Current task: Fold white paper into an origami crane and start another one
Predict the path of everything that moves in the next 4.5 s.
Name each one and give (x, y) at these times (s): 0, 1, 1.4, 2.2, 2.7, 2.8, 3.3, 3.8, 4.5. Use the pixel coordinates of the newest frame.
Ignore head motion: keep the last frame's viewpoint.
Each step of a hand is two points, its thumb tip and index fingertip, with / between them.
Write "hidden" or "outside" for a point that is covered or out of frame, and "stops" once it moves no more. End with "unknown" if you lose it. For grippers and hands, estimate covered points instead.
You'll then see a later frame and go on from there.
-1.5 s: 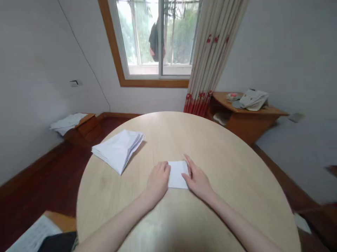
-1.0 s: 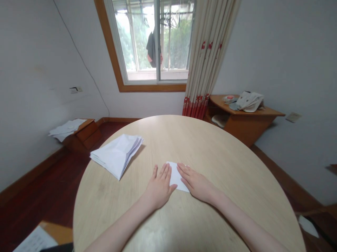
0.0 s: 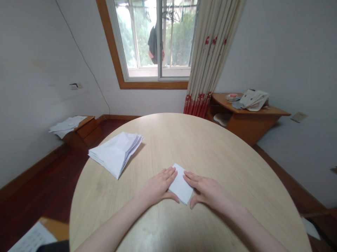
left hand: (179, 205)/(179, 173) (181, 198)/(179, 172) (169, 180)/(177, 173) (169, 176)/(174, 169) (172, 180)/(174, 169) (172, 180)/(174, 169) (168, 181)/(173, 171) (168, 176)/(174, 170) (172, 172)/(176, 173)
right hand: (190, 207)/(181, 176) (187, 186)/(181, 179) (190, 182)/(178, 176) (185, 176)/(181, 176) (182, 180)/(181, 175) (182, 179)/(181, 174) (188, 179)/(182, 170) (184, 174)/(180, 168) (191, 185)/(182, 180)

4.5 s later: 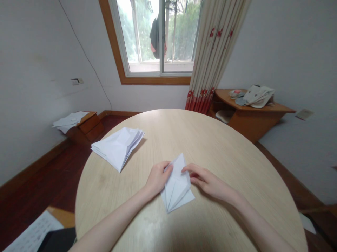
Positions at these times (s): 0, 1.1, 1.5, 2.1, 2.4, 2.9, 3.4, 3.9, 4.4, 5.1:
white origami paper: (177, 183) (183, 174) (183, 175) (184, 174) (182, 172) (182, 172) (182, 173) (184, 173) (185, 171) (180, 171)
left hand: (172, 166)/(177, 168) (183, 183)/(180, 182) (181, 188)/(177, 185) (173, 183)/(172, 184) (174, 180)/(172, 184) (175, 182)/(171, 182) (170, 183)/(168, 182) (172, 180)/(172, 182) (183, 197)/(183, 192) (187, 205)/(183, 193)
right hand: (191, 178)/(182, 174) (197, 180)/(183, 174) (200, 185)/(187, 187) (188, 178)/(189, 184) (183, 176)/(185, 182) (185, 177)/(184, 180) (184, 178)/(184, 180) (189, 177)/(185, 179) (190, 175)/(190, 178) (187, 169)/(195, 149)

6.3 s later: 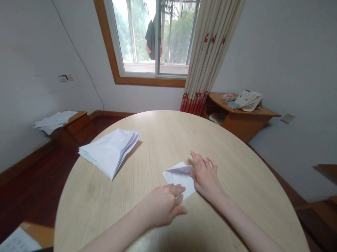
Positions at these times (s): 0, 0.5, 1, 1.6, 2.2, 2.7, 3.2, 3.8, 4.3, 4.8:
white origami paper: (180, 179) (180, 179) (180, 181) (180, 203) (178, 204) (179, 215) (184, 226) (173, 211) (170, 206) (173, 203)
left hand: (186, 212)/(185, 203) (185, 212)/(185, 202) (188, 206)/(180, 207) (174, 185)/(171, 188) (171, 171)/(170, 177) (173, 173)/(174, 177) (179, 179)/(175, 184) (163, 162)/(160, 167) stops
right hand: (194, 169)/(191, 151) (193, 170)/(192, 149) (191, 172)/(191, 175) (183, 182)/(184, 186) (181, 185)/(183, 190) (178, 188)/(180, 191) (180, 186)/(182, 191) (179, 187)/(181, 192) (177, 189)/(178, 190) (178, 186)/(179, 186)

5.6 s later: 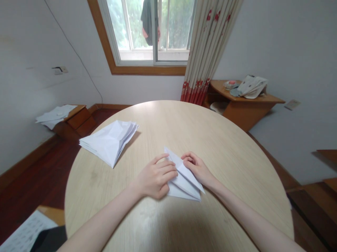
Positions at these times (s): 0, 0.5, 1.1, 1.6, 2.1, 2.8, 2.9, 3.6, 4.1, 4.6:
white origami paper: (182, 178) (180, 175) (172, 173) (174, 174) (172, 175) stops
left hand: (166, 182)/(179, 177) (177, 184)/(174, 181) (173, 179)/(170, 181) (175, 176)/(171, 177) (171, 171)/(166, 173) (170, 174)/(165, 176) (171, 175)/(165, 176) (171, 175)/(165, 176) (171, 175)/(165, 176) (167, 173)/(161, 176)
right hand: (183, 162)/(183, 161) (181, 161)/(179, 161) (182, 169)/(176, 171) (179, 175)/(178, 181) (177, 175)/(176, 179) (177, 174)/(177, 176) (177, 175)/(177, 175) (181, 179)/(175, 159) (190, 177)/(178, 157) (194, 178)/(178, 159)

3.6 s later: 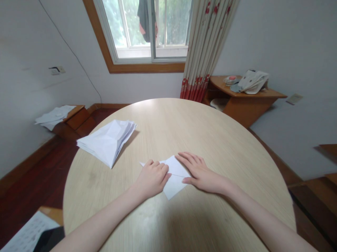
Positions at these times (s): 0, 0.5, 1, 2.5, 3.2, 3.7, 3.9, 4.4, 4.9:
left hand: (170, 174)/(165, 175) (170, 174)/(165, 175) (166, 172)/(161, 175) (164, 177)/(160, 179) (170, 183)/(164, 180) (166, 179)/(155, 179) (162, 180)/(153, 180) (153, 176)/(144, 175) (151, 177)/(143, 173)
right hand: (181, 178)/(174, 157) (190, 176)/(177, 156) (194, 177)/(177, 158) (172, 188)/(165, 165) (174, 182)/(166, 165) (175, 182)/(167, 165) (175, 182)/(167, 165) (176, 182)/(167, 165) (173, 185)/(166, 165)

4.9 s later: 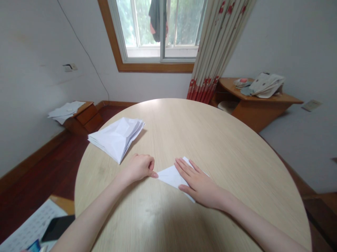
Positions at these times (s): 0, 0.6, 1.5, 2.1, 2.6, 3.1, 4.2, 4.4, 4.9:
white origami paper: (177, 177) (180, 176) (184, 176) (182, 175) (181, 175) (182, 175) (184, 175) stops
left hand: (157, 175)/(149, 172) (166, 181)/(173, 180) (180, 178)/(177, 181) (179, 175)/(174, 177) (178, 177)/(175, 173) (177, 179)/(173, 173) (168, 179)/(169, 176) (171, 177)/(176, 178) (174, 182)/(185, 184)
right hand: (178, 186)/(173, 165) (181, 180)/(174, 162) (185, 175)/(184, 177) (183, 173)/(184, 175) (183, 173)/(183, 174) (186, 175)/(185, 173) (194, 177)/(191, 172) (193, 176)/(191, 172) (192, 164)/(184, 162)

